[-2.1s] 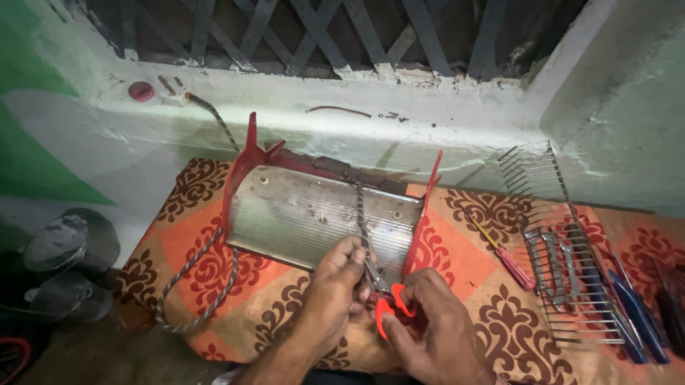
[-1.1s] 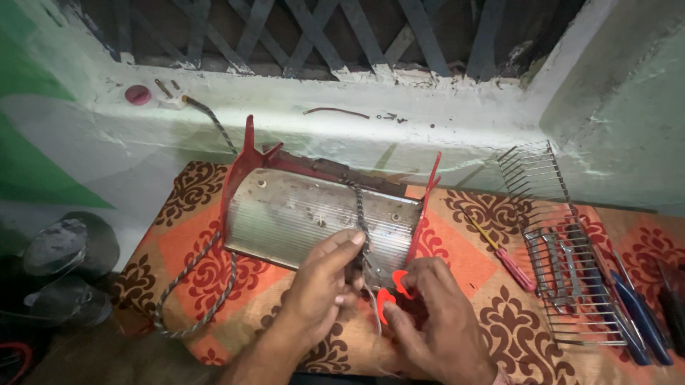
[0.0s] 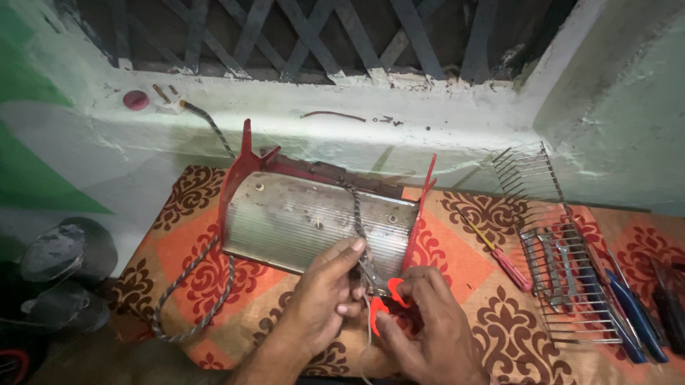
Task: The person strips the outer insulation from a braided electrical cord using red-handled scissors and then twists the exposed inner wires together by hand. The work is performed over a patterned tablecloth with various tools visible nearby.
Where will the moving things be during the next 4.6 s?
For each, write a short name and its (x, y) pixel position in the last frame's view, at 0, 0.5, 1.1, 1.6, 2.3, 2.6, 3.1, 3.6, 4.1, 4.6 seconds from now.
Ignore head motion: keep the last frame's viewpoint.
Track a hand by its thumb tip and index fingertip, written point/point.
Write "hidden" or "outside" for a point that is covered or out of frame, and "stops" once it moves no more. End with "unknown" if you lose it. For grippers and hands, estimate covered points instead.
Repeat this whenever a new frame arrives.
red-handled scissors: (381, 293) (382, 293) (388, 300) (392, 303) (391, 301) (394, 302) (390, 299) (393, 299) (389, 300) (395, 302)
left hand: (356, 242)/(365, 256) (351, 246)/(370, 257) (361, 265)/(376, 270) (371, 281)/(365, 254) (362, 278)/(370, 254) (269, 232)/(280, 226) (361, 255)/(375, 270) (359, 256)/(372, 266) (365, 266)/(371, 263) (368, 270)/(380, 266)
right hand: (384, 317)/(401, 294) (387, 316)/(401, 294) (393, 319)/(407, 294) (394, 319)/(406, 295) (394, 321)/(412, 302) (399, 321)/(416, 303) (394, 318)/(410, 301) (396, 319)/(416, 301) (396, 324)/(405, 303) (397, 325)/(412, 301)

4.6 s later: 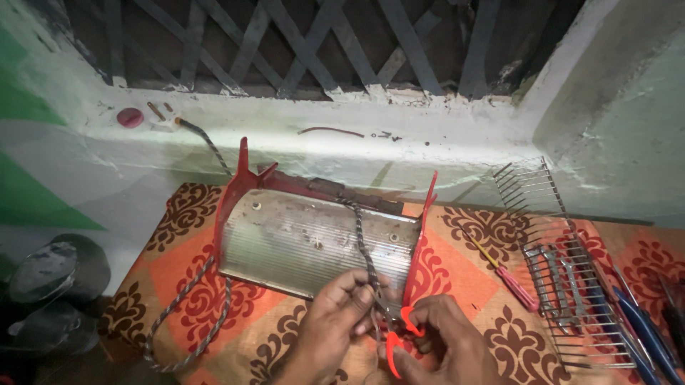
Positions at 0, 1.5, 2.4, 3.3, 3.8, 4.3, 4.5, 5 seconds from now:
left hand: (367, 292)/(379, 287) (368, 295)/(371, 288) (367, 291)/(375, 288) (363, 289)/(379, 293) (364, 270)/(372, 283) (361, 281)/(364, 287) (363, 286)/(364, 282) (369, 285)/(377, 287)
right hand: (398, 348)/(413, 323) (396, 359)/(404, 340) (390, 351)/(405, 335) (401, 340)/(413, 313) (401, 338)/(415, 307) (397, 340)/(412, 307) (397, 343)/(414, 310) (395, 350)/(400, 334)

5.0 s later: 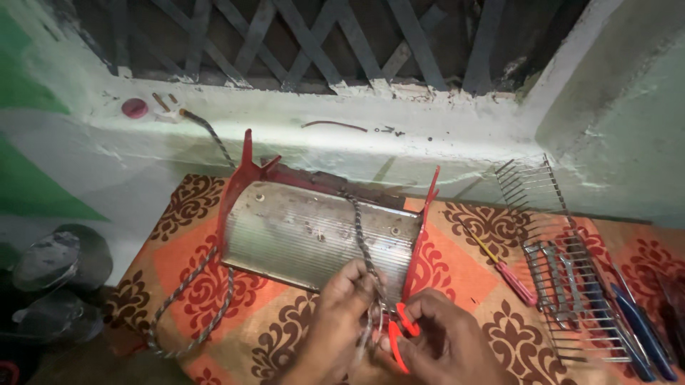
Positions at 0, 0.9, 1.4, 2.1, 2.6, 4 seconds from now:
red-handled scissors: (394, 319) (392, 318) (435, 234) (466, 271) (454, 260) (457, 260)
braided electrical cord: (365, 251) (367, 249) (358, 258) (383, 253) (383, 258) (371, 265)
left hand: (374, 277)/(381, 279) (372, 280)/(379, 284) (381, 305)/(389, 301) (389, 286)/(391, 281) (388, 290)/(389, 285) (373, 297)/(367, 287)
right hand: (397, 342)/(403, 326) (391, 339)/(389, 336) (430, 252)/(418, 270) (474, 284)/(483, 280) (468, 288)/(455, 265) (391, 310)/(385, 292)

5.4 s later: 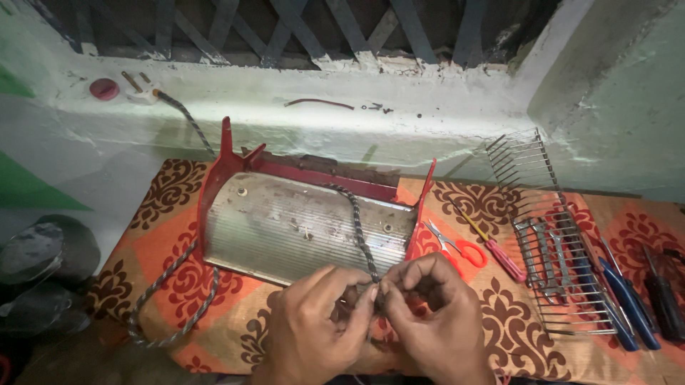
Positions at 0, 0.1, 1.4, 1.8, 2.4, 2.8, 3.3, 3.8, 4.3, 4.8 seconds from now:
right hand: (387, 292)/(406, 286) (386, 293)/(404, 288) (382, 297)/(392, 284) (384, 295)/(403, 296) (385, 299)/(401, 301) (391, 291)/(411, 289) (385, 291)/(404, 295) (387, 289)/(405, 295) (385, 291)/(403, 299) (382, 289)/(399, 294)

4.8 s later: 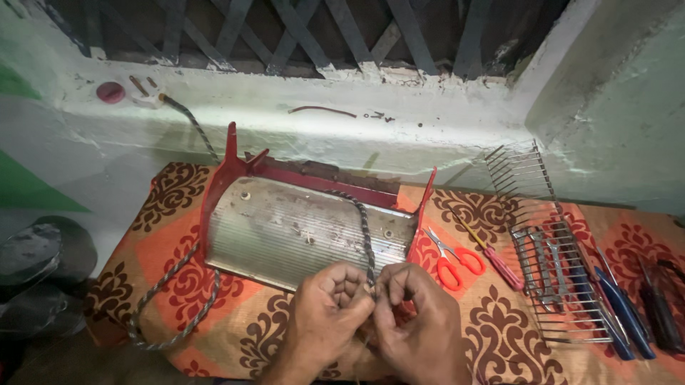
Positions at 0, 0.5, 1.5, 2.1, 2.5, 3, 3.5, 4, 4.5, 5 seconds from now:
red-handled scissors: (448, 255) (448, 255) (447, 259) (486, 262) (391, 335) (389, 332) (389, 335) (388, 335) (386, 327) (388, 326)
left hand: (369, 295)/(371, 288) (371, 277)/(376, 281) (362, 273)/(371, 278) (364, 278)/(373, 279) stops
right hand: (382, 294)/(399, 299) (392, 293)/(394, 284) (454, 273)/(470, 260) (494, 297)/(476, 282) (393, 361)/(416, 350) (391, 360)/(416, 341) (394, 360)/(419, 347) (390, 355)/(417, 352) (389, 352)/(409, 334) (387, 346)/(397, 336)

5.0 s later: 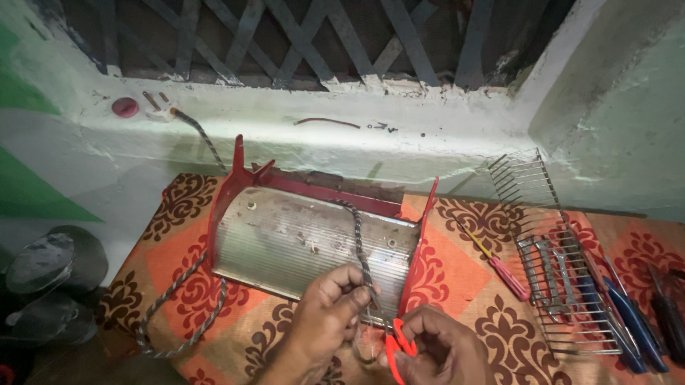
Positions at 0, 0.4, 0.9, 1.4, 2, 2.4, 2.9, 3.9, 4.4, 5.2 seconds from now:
red-handled scissors: (393, 336) (393, 331) (393, 329) (393, 325) (393, 323) (392, 323) (391, 322) stops
left hand: (369, 291)/(372, 293) (363, 292)/(366, 291) (365, 286)/(369, 289) (360, 291)/(362, 288) (362, 287)/(368, 280) (362, 288)/(366, 291) (361, 288)/(365, 291) (359, 289)/(364, 290) (359, 287)/(363, 288) (353, 290)/(362, 285)
right hand: (392, 356)/(402, 346) (402, 354)/(408, 343) (398, 346)/(403, 335) (399, 340)/(406, 336) (396, 337)/(407, 332) (398, 341)/(406, 330) (393, 338)/(406, 332) (385, 341)/(407, 333) (395, 332)/(407, 327) (383, 344)/(400, 333)

